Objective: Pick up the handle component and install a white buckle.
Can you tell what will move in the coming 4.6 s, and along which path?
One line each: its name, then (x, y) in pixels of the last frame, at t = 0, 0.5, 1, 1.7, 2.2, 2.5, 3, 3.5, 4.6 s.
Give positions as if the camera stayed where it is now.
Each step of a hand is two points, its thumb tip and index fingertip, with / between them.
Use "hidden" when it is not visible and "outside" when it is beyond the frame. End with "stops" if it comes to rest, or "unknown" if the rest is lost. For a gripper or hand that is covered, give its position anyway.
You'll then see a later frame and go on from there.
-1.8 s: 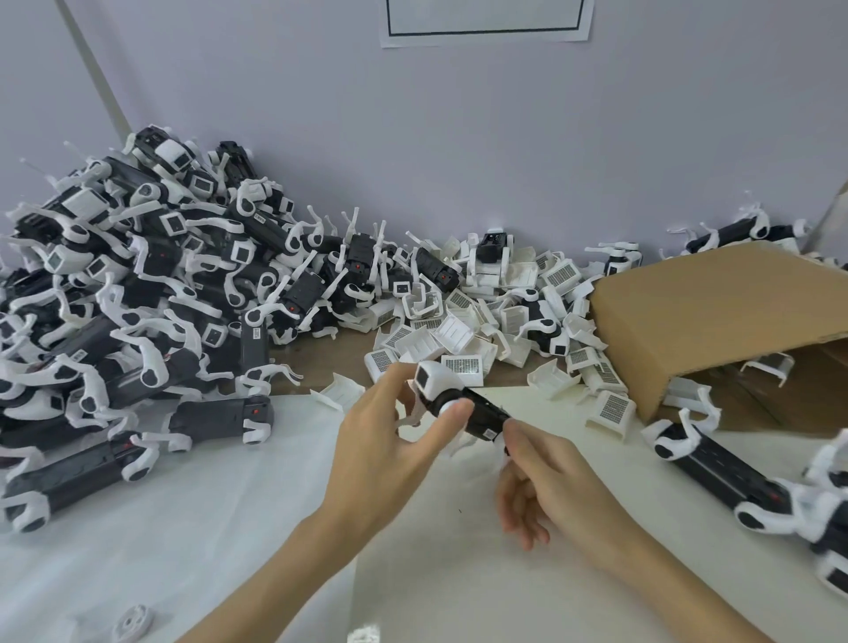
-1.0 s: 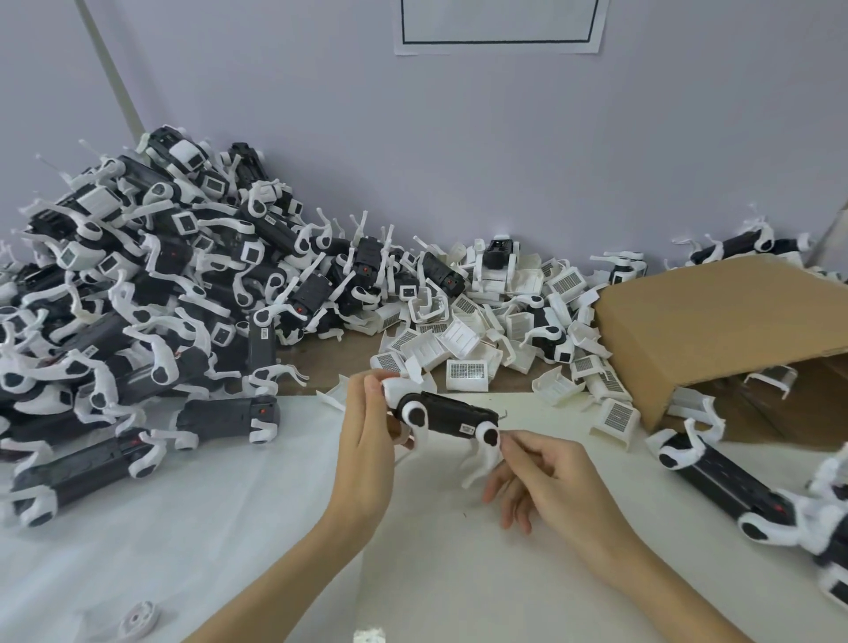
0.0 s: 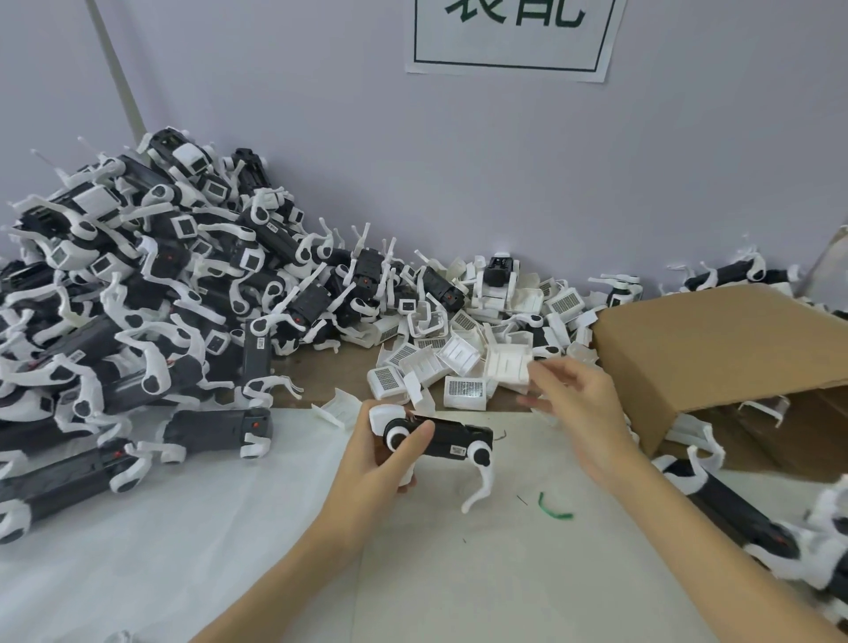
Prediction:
black and white robot dog body: (441, 437) (446, 453) (460, 459) (460, 465) (459, 472) (454, 463) (452, 464) (470, 458) (463, 469)
white vented buckle cover: (509, 366) (473, 426) (503, 430) (481, 440) (481, 455) (473, 445) (469, 446) (489, 458) (478, 478)
left hand: (430, 428)/(412, 428) (441, 445)/(424, 430) (461, 462)/(435, 433) (463, 467)/(442, 434) (465, 472)/(448, 439) (451, 456)/(439, 434) (450, 450)/(437, 441) (457, 466)/(444, 406) (451, 451)/(452, 412)
right hand: (531, 369)/(525, 371) (501, 442)/(502, 433) (518, 435)/(537, 439) (492, 462)/(472, 414) (454, 493)/(466, 428) (464, 473)/(471, 409) (463, 477)/(465, 415) (468, 473)/(474, 443) (478, 456)/(471, 453)

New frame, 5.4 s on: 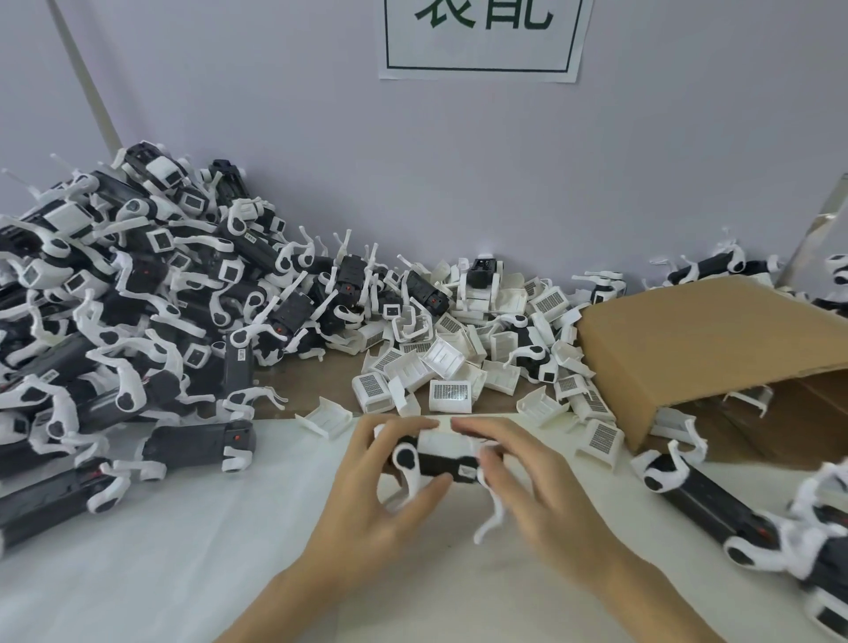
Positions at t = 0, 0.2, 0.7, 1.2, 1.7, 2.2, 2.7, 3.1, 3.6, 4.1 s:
black and white robot dog body: (443, 465) (440, 463) (440, 467) (460, 460) (444, 475) (450, 459) (445, 456) (441, 454) (427, 453) hidden
white vented buckle cover: (447, 443) (441, 441) (445, 453) (463, 455) (449, 483) (467, 454) (458, 450) (449, 445) (428, 444) hidden
left hand: (442, 477)/(434, 426) (437, 473)/(432, 424) (440, 473)/(438, 431) (450, 477)/(445, 422) (435, 456)/(432, 429) (449, 473)/(428, 414) (393, 415)/(413, 431) (414, 436)/(423, 431) (371, 408)/(404, 429) (384, 418)/(412, 465)
right hand: (479, 451)/(454, 421) (449, 483)/(448, 429) (451, 487)/(444, 428) (473, 463)/(471, 451) (454, 473)/(452, 440) (481, 440)/(452, 426) (461, 465)/(457, 428) (463, 459)/(463, 418) (452, 479)/(438, 430) (586, 333)/(536, 343)

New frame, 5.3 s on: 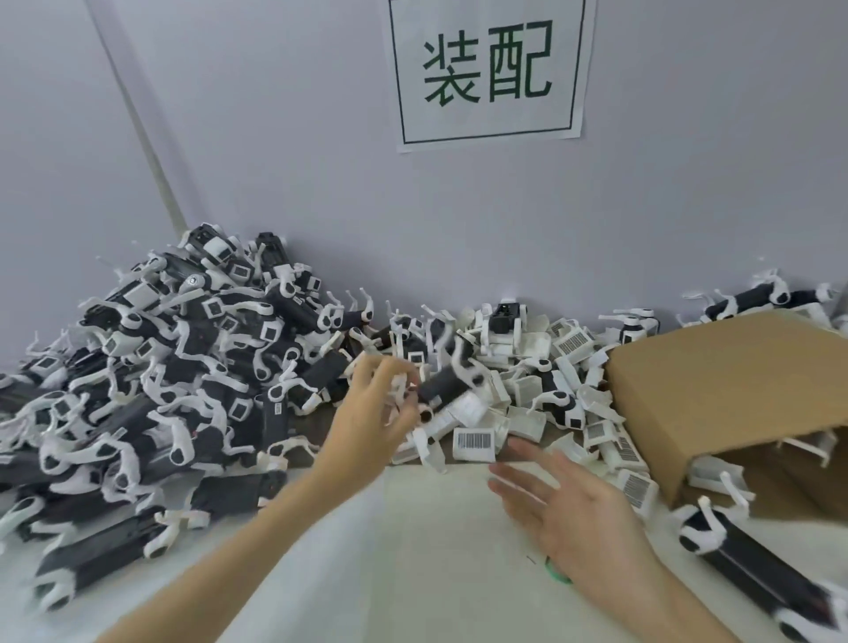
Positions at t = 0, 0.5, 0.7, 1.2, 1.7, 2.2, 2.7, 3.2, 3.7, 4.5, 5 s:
black and white robot dog body: (440, 388) (466, 526) (482, 513) (477, 494) (494, 486) (480, 488) (456, 483) (478, 492) (474, 499) (482, 508) (438, 483)
left hand: (413, 396)/(416, 384) (434, 483)/(436, 455) (451, 507)/(437, 454) (452, 537)/(445, 464) (418, 484)/(421, 441) (447, 511)/(445, 461) (453, 507)/(459, 476) (449, 540)/(466, 475) (447, 504)/(456, 469) (476, 543)/(455, 473) (396, 471)/(418, 482)
right hand: (546, 450)/(506, 447) (493, 525)/(485, 486) (515, 499)/(492, 491) (552, 491)/(515, 466) (535, 476)/(509, 476) (503, 496)/(510, 469) (474, 536)/(467, 473) (507, 520)/(483, 469) (509, 520)/(481, 466) (515, 541)/(520, 455) (490, 473)/(474, 456)

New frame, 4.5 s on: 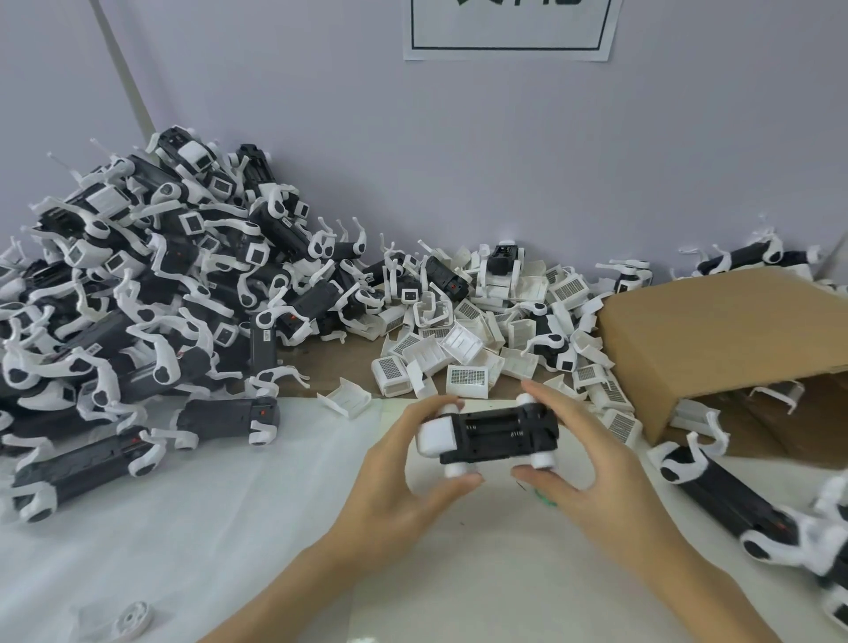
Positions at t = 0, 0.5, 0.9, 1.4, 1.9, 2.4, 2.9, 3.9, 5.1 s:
black and white robot dog body: (489, 435) (444, 411) (446, 407) (434, 419) (382, 452) (451, 420) (463, 410) (418, 432) (424, 450)
white vented buckle cover: (462, 345) (462, 345) (462, 345) (462, 345) (462, 345) (462, 345) (462, 345) (468, 349) (433, 438)
left hand: (476, 469)/(458, 404) (401, 398)/(417, 412) (380, 389)/(421, 399) (398, 392)/(415, 419) (317, 380)/(365, 432) (408, 374)/(424, 412) (411, 373)/(446, 400) (400, 400)/(397, 416) (412, 406)/(422, 417)
right hand: (514, 468)/(524, 389) (491, 406)/(474, 391) (497, 400)/(471, 399) (467, 391)/(469, 404) (419, 495)/(415, 418) (511, 392)/(482, 403) (504, 409)/(485, 401) (469, 361)/(477, 336) (431, 466)/(420, 406)

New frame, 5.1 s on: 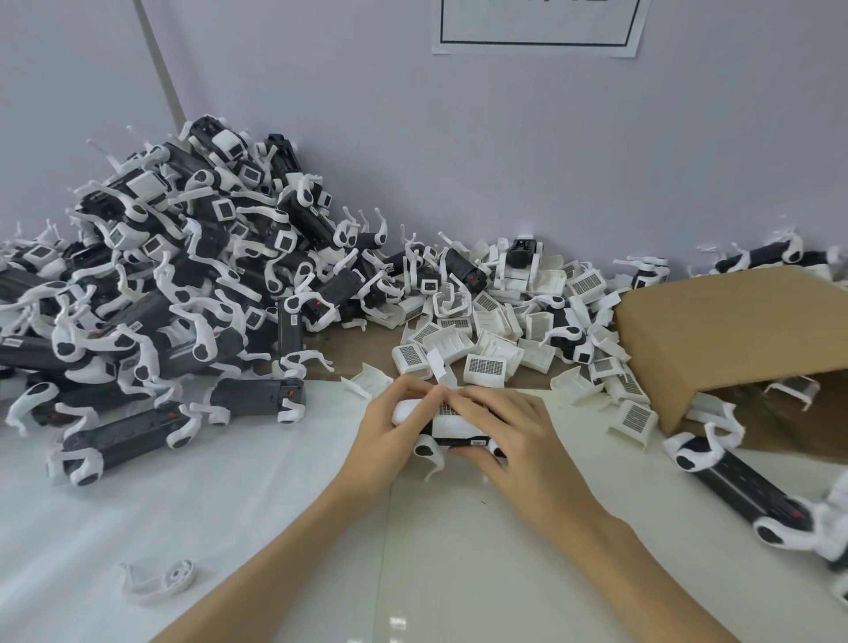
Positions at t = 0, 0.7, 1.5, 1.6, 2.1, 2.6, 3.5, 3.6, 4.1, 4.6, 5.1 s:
black and white robot dog body: (448, 431) (472, 413) (471, 429) (472, 428) (463, 424) (459, 421) (456, 408) (451, 403) (466, 436) (470, 423) (461, 384)
white vented buckle cover: (457, 420) (481, 421) (472, 428) (474, 425) (461, 413) (462, 409) (466, 401) (460, 395) (486, 428) (490, 416) (469, 366)
left hand: (438, 389)/(446, 400) (461, 425)/(446, 358) (451, 431)/(460, 407) (457, 428)/(460, 399) (462, 437)/(453, 392) (459, 428)/(453, 390) (448, 397)/(435, 391) (439, 398)/(434, 391) (462, 449)/(460, 401) (451, 423)/(464, 376) (388, 372)/(419, 359)
right hand: (454, 447)/(445, 389) (471, 431)/(488, 402) (463, 435)/(477, 415) (467, 435)/(477, 409) (481, 415)/(467, 381) (472, 438)/(471, 396) (477, 421)/(486, 373) (475, 421)/(476, 386) (489, 451)/(489, 377) (474, 449)/(482, 377) (500, 367)/(491, 418)

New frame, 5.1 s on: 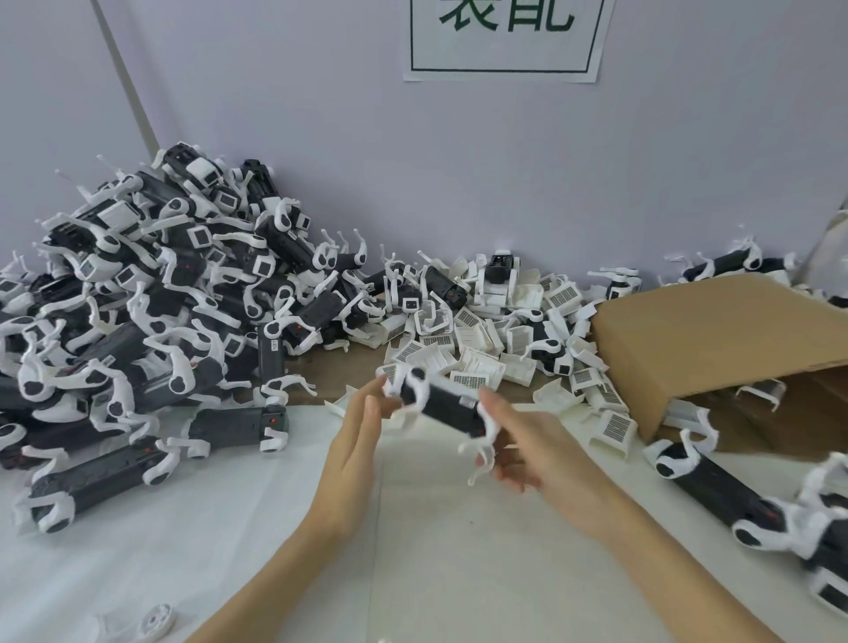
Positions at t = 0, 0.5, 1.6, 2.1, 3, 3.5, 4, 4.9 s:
black and white robot dog body: (344, 260) (344, 260) (362, 271) (478, 414) (492, 426) (499, 421) (488, 432) (503, 431)
left hand: (370, 397)/(401, 381) (409, 428)/(420, 439) (384, 294)/(380, 289) (424, 395)/(439, 391) (473, 441)/(452, 393) (456, 435)/(445, 388) (418, 397)/(446, 399) (433, 416)/(458, 405)
right hand: (480, 387)/(475, 437) (567, 381)/(547, 363) (556, 399)/(519, 397) (526, 404)/(501, 398) (527, 414)/(510, 396) (534, 414)/(509, 411) (532, 414)/(528, 398) (488, 451)/(498, 417)

